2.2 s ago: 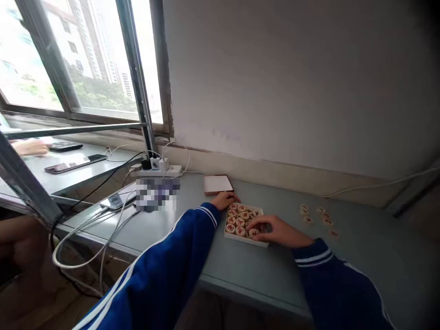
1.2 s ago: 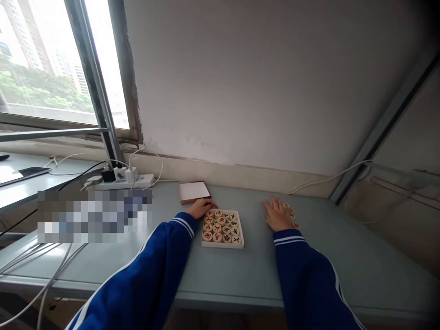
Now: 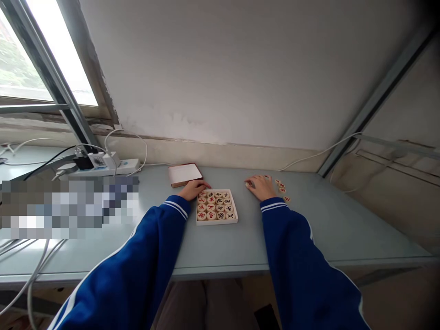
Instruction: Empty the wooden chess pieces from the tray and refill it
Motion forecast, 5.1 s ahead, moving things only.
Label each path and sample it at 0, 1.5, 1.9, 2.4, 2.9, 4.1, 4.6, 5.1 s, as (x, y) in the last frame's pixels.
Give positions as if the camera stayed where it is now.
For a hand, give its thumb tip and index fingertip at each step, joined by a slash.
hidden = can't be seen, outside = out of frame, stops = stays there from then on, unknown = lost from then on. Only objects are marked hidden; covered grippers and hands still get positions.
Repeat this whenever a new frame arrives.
round wooden chess piece: hidden hidden (211, 204) (250, 188) hidden hidden hidden hidden
left hand: (207, 186)/(211, 188) (206, 186)/(211, 188) (205, 186)/(210, 188) (205, 186)/(211, 188) (204, 186)/(210, 188) (204, 183)/(205, 185) (203, 190)/(203, 193) (203, 192)/(203, 194)
right hand: (250, 183)/(247, 183) (250, 187)/(246, 184) (209, 207)/(206, 206) (250, 190)/(245, 181) (215, 216)/(209, 209) (234, 201)/(229, 191) (258, 191)/(253, 192) (206, 198)/(203, 193)

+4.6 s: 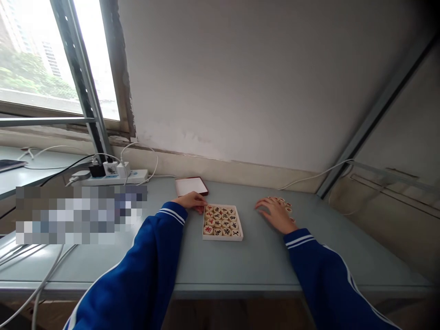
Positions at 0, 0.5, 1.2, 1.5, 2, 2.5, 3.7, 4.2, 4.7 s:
round wooden chess piece: hidden hidden hidden hidden (212, 223) (254, 206) hidden hidden hidden
right hand: (260, 209)/(256, 210) (212, 213)/(209, 208) (254, 203)/(249, 202) (208, 220)/(202, 221) (215, 220)/(208, 215) (255, 205)/(254, 204) (268, 208)/(259, 206) (208, 230)/(203, 223) (260, 209)/(260, 210)

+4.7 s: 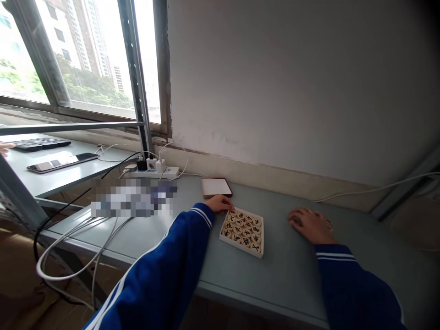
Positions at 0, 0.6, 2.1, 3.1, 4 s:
right hand: (291, 222)/(290, 222) (259, 223)/(256, 222) (251, 211)/(253, 216) (290, 209)/(285, 200) (254, 225)/(253, 225)

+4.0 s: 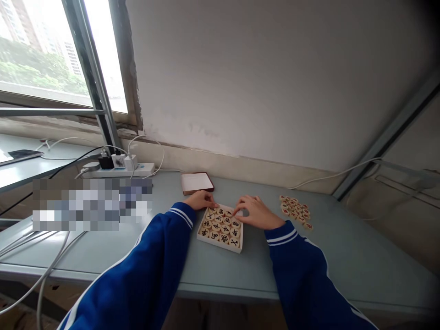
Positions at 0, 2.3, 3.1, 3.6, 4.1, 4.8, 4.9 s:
round wooden chess piece: hidden hidden hidden hidden hidden (239, 198) (250, 203)

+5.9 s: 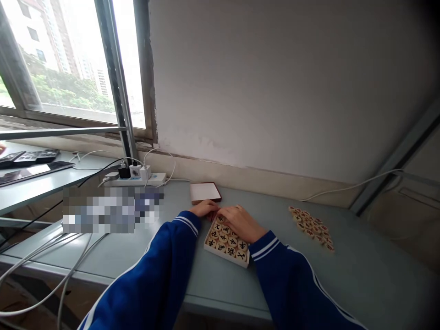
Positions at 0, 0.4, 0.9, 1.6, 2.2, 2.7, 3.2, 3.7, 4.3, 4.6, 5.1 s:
round wooden chess piece: hidden (228, 218) (286, 216) hidden hidden hidden hidden hidden hidden hidden hidden
round wooden chess piece: hidden hidden hidden hidden hidden hidden hidden hidden (243, 234) (269, 222) (300, 230)
left hand: (222, 208)/(216, 215) (225, 212)/(223, 215) (226, 214)/(223, 215) (224, 212)/(220, 215) (222, 216)/(222, 215) (223, 215)/(220, 216) stops
right hand: (223, 220)/(218, 217) (228, 221)/(223, 215) (286, 220)/(285, 218) (218, 227)/(216, 223) (248, 212)/(247, 210) unknown

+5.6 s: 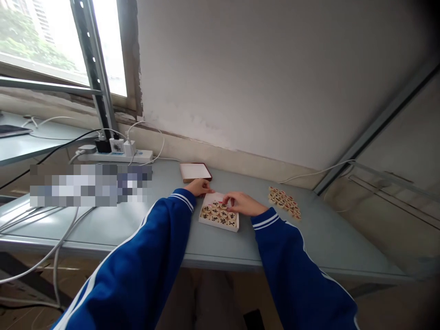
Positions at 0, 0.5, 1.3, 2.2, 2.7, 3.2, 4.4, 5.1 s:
round wooden chess piece: (225, 207) (247, 187) hidden hidden hidden hidden hidden hidden
round wooden chess piece: hidden hidden (214, 204) (247, 193) hidden hidden hidden hidden
round wooden chess piece: hidden hidden hidden hidden hidden hidden (211, 210) (267, 209)
right hand: (226, 210)/(223, 203) (245, 192)/(244, 187) (218, 207)/(211, 201) (248, 197)/(246, 190) (263, 195)/(257, 189) (205, 210)/(202, 205) (215, 214)/(212, 206) (271, 206)/(270, 209)

